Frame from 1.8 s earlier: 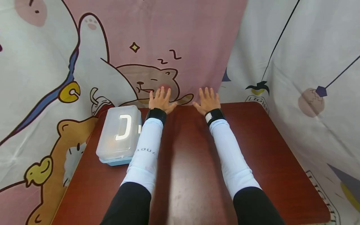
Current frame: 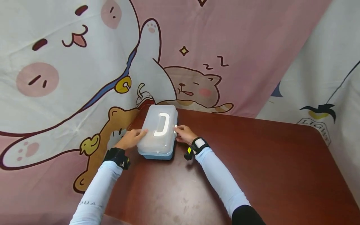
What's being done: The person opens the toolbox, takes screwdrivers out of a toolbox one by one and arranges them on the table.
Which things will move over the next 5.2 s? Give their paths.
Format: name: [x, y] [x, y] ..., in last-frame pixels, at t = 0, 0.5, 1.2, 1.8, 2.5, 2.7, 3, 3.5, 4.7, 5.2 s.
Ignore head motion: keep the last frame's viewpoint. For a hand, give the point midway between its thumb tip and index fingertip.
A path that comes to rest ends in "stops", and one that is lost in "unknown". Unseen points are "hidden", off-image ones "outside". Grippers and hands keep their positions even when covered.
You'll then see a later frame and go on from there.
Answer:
blue plastic toolbox with clear lid: [158, 132] [179, 139] [211, 140] [214, 138] [211, 138] [208, 137] [202, 132] [195, 140] [191, 138] [191, 138]
left hand: [145, 132] [166, 141] [196, 143] [197, 142] [192, 141] [187, 133] [178, 122] [160, 138] [163, 139] [164, 125]
right hand: [174, 129] [195, 134] [235, 141] [232, 144] [230, 136] [217, 126] [181, 124] [217, 118] [192, 139] [198, 133]

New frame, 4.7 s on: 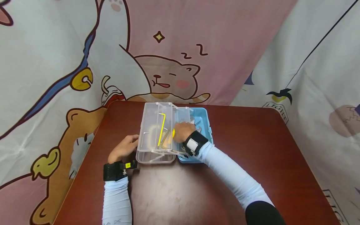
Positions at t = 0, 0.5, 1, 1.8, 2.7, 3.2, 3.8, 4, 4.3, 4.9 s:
black-handled screwdriver: hidden hidden [217, 107] [257, 126] [253, 129] [253, 129] [253, 129] [253, 129] [254, 132] [255, 138]
left hand: [142, 140] [143, 125] [146, 126] [146, 127] [146, 126] [146, 126] [146, 127] [145, 126] [145, 126] [147, 131]
right hand: [175, 137] [181, 129] [213, 111] [256, 131] [255, 136] [254, 135] [255, 134] [255, 134] [255, 135] [255, 144]

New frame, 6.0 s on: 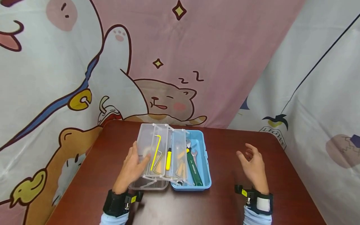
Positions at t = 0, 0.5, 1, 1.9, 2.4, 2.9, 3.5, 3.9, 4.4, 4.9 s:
yellow-handled screwdriver: [169, 155] [169, 155] [169, 155] [176, 148] [180, 144] [201, 127] [259, 112] [268, 134] [261, 154] hidden
right hand: [244, 150] [206, 149] [171, 151] [170, 156] [172, 146] [194, 123] [254, 108] [268, 136] [265, 157] [262, 157]

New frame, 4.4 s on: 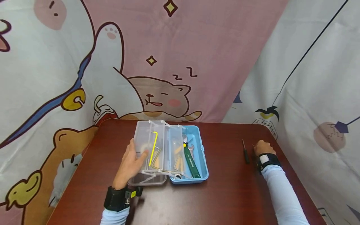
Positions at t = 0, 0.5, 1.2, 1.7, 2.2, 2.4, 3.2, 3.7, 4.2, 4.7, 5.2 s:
yellow-handled screwdriver: [255, 147] hidden hidden [252, 149] [254, 157] stops
right hand: [259, 149] [256, 150] [254, 152] [253, 154] [254, 154] [255, 154] [256, 152] [255, 152] [250, 144] [227, 132] [202, 131]

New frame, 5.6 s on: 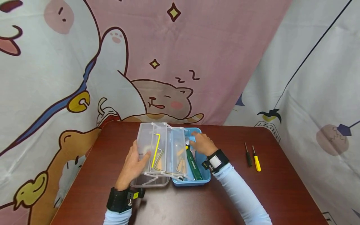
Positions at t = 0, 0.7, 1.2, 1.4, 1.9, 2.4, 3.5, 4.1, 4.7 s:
yellow-handled screwdriver: hidden hidden hidden hidden hidden [197, 128] [236, 141] [264, 149] [265, 158]
right hand: [189, 139] [185, 146] [182, 148] [182, 146] [186, 141] [194, 132] [235, 144] [262, 152] [267, 164]

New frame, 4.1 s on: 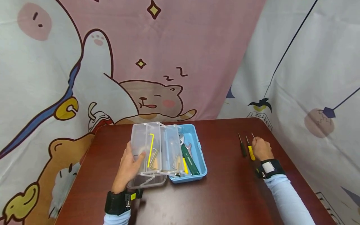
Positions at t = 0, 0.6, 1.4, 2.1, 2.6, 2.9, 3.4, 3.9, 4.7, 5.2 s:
yellow-handled screwdriver: [255, 139] [258, 148] [258, 157] [259, 158] [257, 154] [257, 155] stops
right hand: [255, 143] [261, 154] [259, 156] [259, 152] [256, 152] [250, 145] [236, 138] [220, 136] [186, 147] [176, 159]

